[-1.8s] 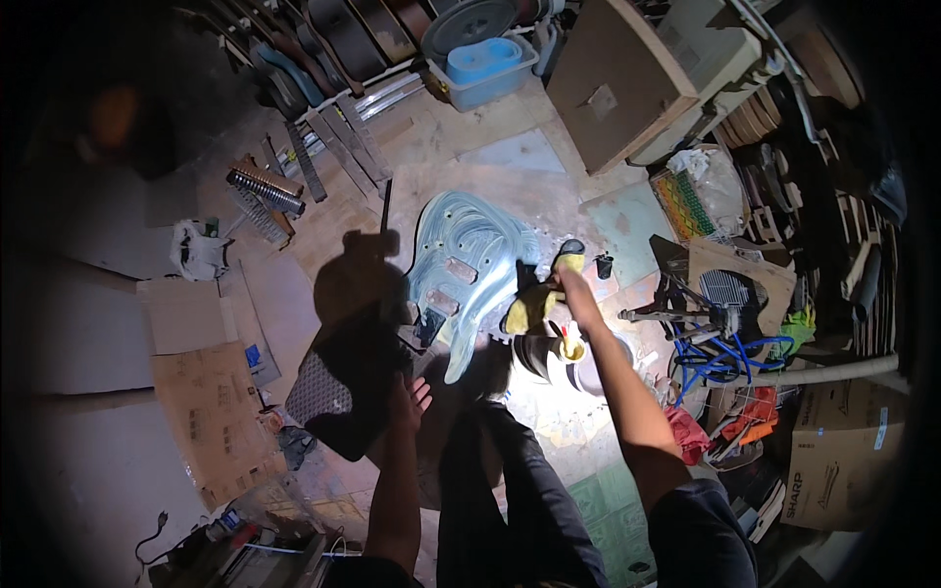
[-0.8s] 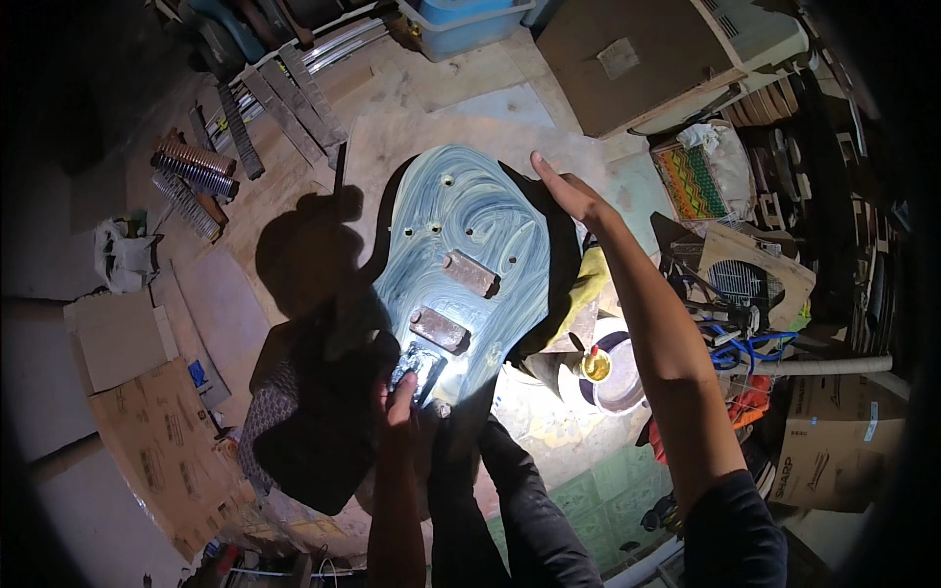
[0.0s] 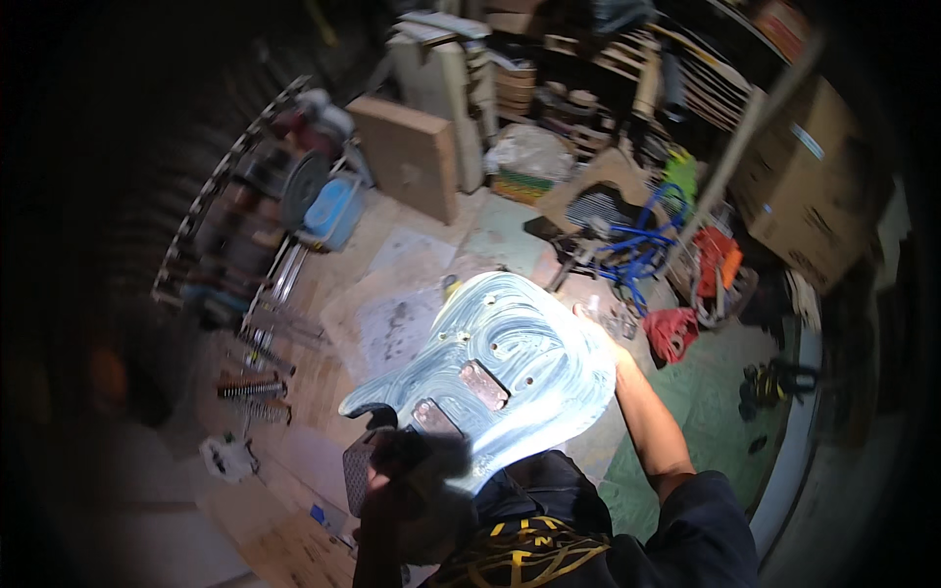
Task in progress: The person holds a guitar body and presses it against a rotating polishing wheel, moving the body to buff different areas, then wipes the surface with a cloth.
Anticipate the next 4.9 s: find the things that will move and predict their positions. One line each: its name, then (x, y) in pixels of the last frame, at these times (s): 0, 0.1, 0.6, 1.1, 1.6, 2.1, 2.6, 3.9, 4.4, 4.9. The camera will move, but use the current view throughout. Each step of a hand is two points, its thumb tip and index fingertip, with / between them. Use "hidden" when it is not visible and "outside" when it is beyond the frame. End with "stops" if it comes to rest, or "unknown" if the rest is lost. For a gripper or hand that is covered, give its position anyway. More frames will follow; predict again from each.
blue guitar body smeared with polish: (497, 379) (550, 376) (777, 442) (825, 436) (827, 463) (849, 440) (863, 387) (846, 228) (831, 181) (805, 136)
left hand: (406, 477)/(398, 445) (430, 453)/(436, 430) (722, 423)/(712, 425) (810, 400)/(807, 404) (832, 418)/(830, 424) (846, 404)/(845, 407) (853, 370)/(852, 370) (841, 230)/(840, 232) (827, 183)/(826, 185) (803, 138)/(802, 142)
right hand: (579, 302)/(550, 314) (629, 323)/(598, 332) (798, 454)/(783, 440) (820, 491)/(816, 471) (805, 533)/(803, 516) (839, 486)/(837, 471) (866, 423)/(860, 412) (854, 253)/(850, 254) (845, 192)/(841, 191) (814, 149)/(812, 149)

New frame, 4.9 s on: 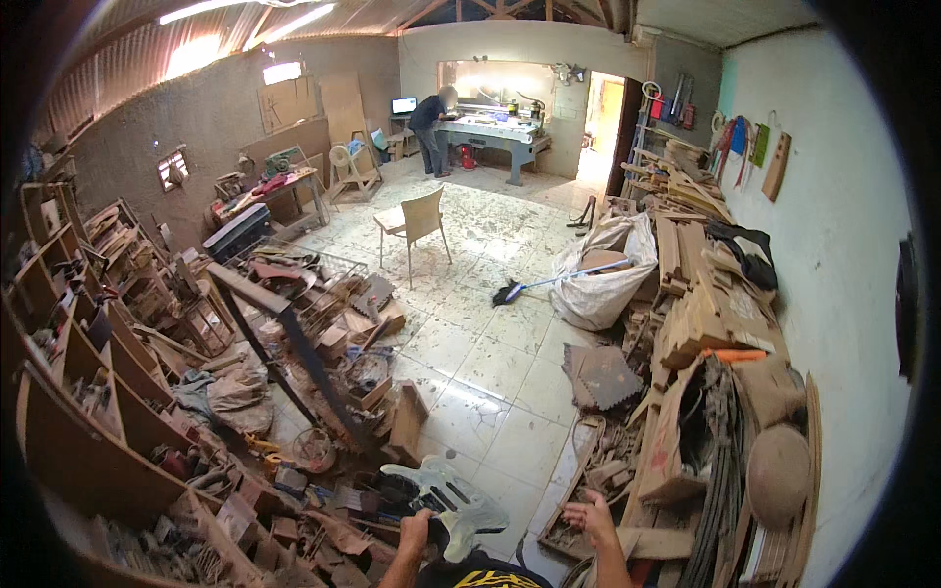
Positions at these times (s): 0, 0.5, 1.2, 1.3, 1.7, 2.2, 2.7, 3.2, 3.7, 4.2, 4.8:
blue guitar body smeared with polish: (450, 500) (463, 345) (453, 224) (453, 213) (457, 180) (448, 165) (424, 159) (399, 155) (383, 141) (370, 134) (362, 133)
left hand: (434, 510)/(436, 518) (442, 355)/(443, 360) (445, 228)/(446, 232) (445, 217)/(445, 220) (450, 180)/(451, 184) (445, 166)/(446, 169) (419, 159)/(419, 161) (395, 153)/(395, 155) (380, 140)/(381, 141) (367, 133)/(367, 135) (358, 131)/(357, 134)
right hand: (581, 501)/(587, 492) (591, 399)/(587, 406) (552, 299)/(552, 304) (549, 294)/(550, 299) (526, 246)/(525, 248) (484, 177)/(484, 180) (498, 197)/(500, 200) (437, 144)/(437, 146) (455, 172)/(457, 173) (390, 147)/(391, 151) (382, 141)/(381, 142)

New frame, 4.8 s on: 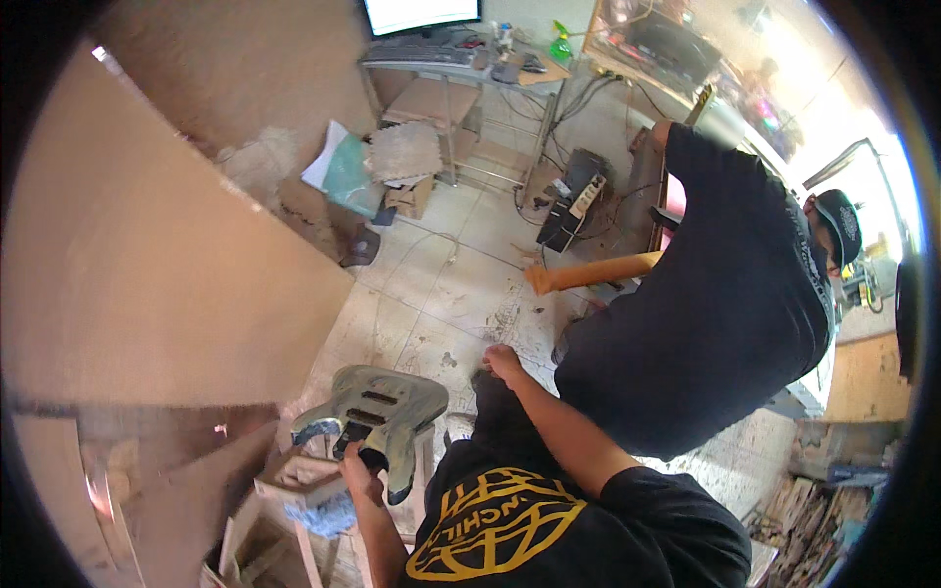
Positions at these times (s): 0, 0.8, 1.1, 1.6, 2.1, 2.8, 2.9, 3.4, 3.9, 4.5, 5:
blue guitar body smeared with polish: (376, 410) (339, 334) hidden hidden hidden hidden hidden hidden hidden hidden hidden
white power plug with cord: (453, 259) (453, 259) (453, 259) (462, 253) (581, 204) (589, 215) (589, 214) (588, 213) (587, 215) (591, 218) (580, 189)
left hand: (357, 442)/(359, 438) (321, 365)/(317, 366) unknown
right hand: (485, 352)/(484, 355) (464, 294)/(469, 292) (461, 272)/(462, 267) (458, 256)/(462, 261) (578, 202)/(585, 212) (588, 215)/(595, 215) (588, 215)/(596, 215) (583, 213)/(593, 215) (584, 214)/(593, 215) (585, 217)/(594, 216) (583, 180)/(598, 182)

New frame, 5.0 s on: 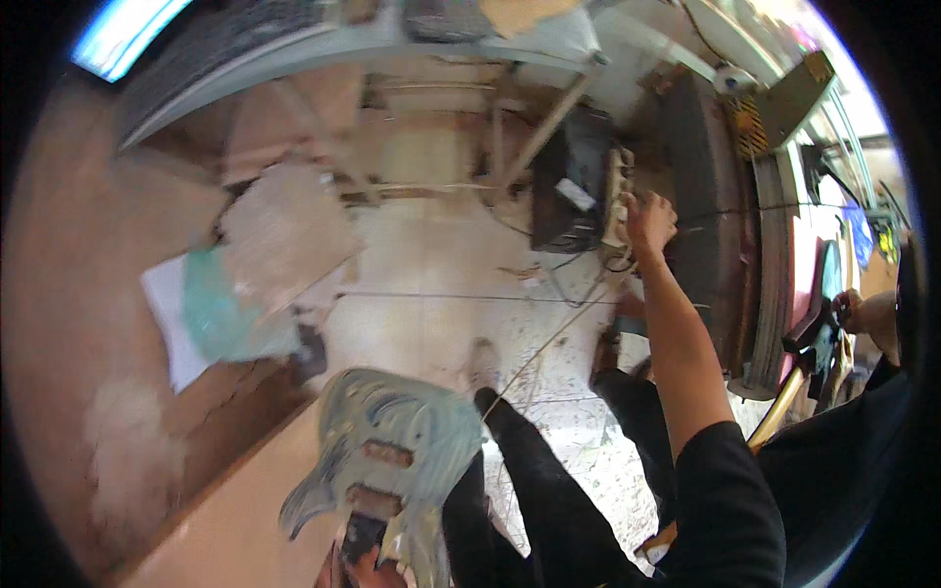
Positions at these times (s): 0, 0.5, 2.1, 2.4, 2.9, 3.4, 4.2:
right hand: (628, 196)/(651, 194) (616, 422)/(580, 433) (627, 466)/(624, 458) (615, 506)/(610, 496) (644, 525)/(647, 519) outside outside

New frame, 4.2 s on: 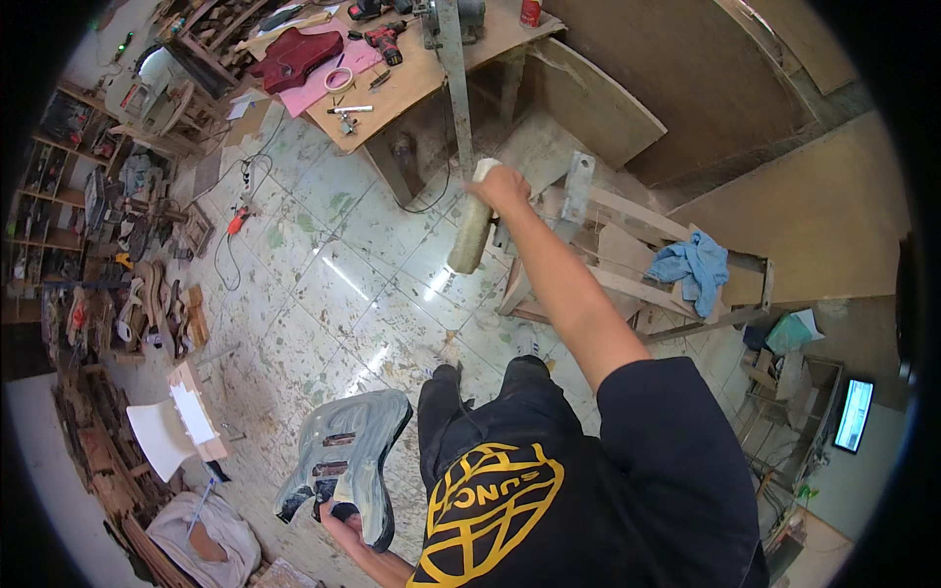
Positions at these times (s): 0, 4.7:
blue guitar body smeared with polish: (343, 453) (454, 393)
left hand: (320, 497)/(332, 496) (420, 455)/(416, 442)
right hand: (467, 183)/(492, 183) (711, 284)/(723, 278)

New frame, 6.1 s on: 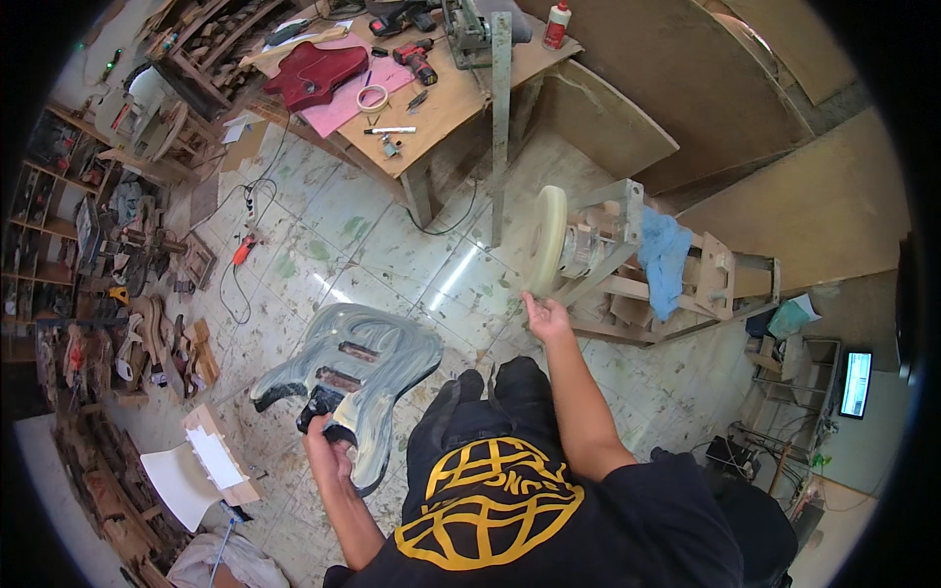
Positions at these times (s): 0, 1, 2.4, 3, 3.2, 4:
blue guitar body smeared with polish: (356, 370) (519, 420) (574, 335) (588, 331) (591, 333) (584, 329)
left hand: (324, 416)/(326, 411) (388, 487)/(406, 469) (510, 285)/(527, 287) (524, 281)/(541, 283) stops
right hand: (546, 297)/(533, 290) (577, 285)/(546, 302) (664, 324)/(634, 328) (673, 321)/(645, 325) (675, 322)/(647, 327) (667, 320)/(640, 325)

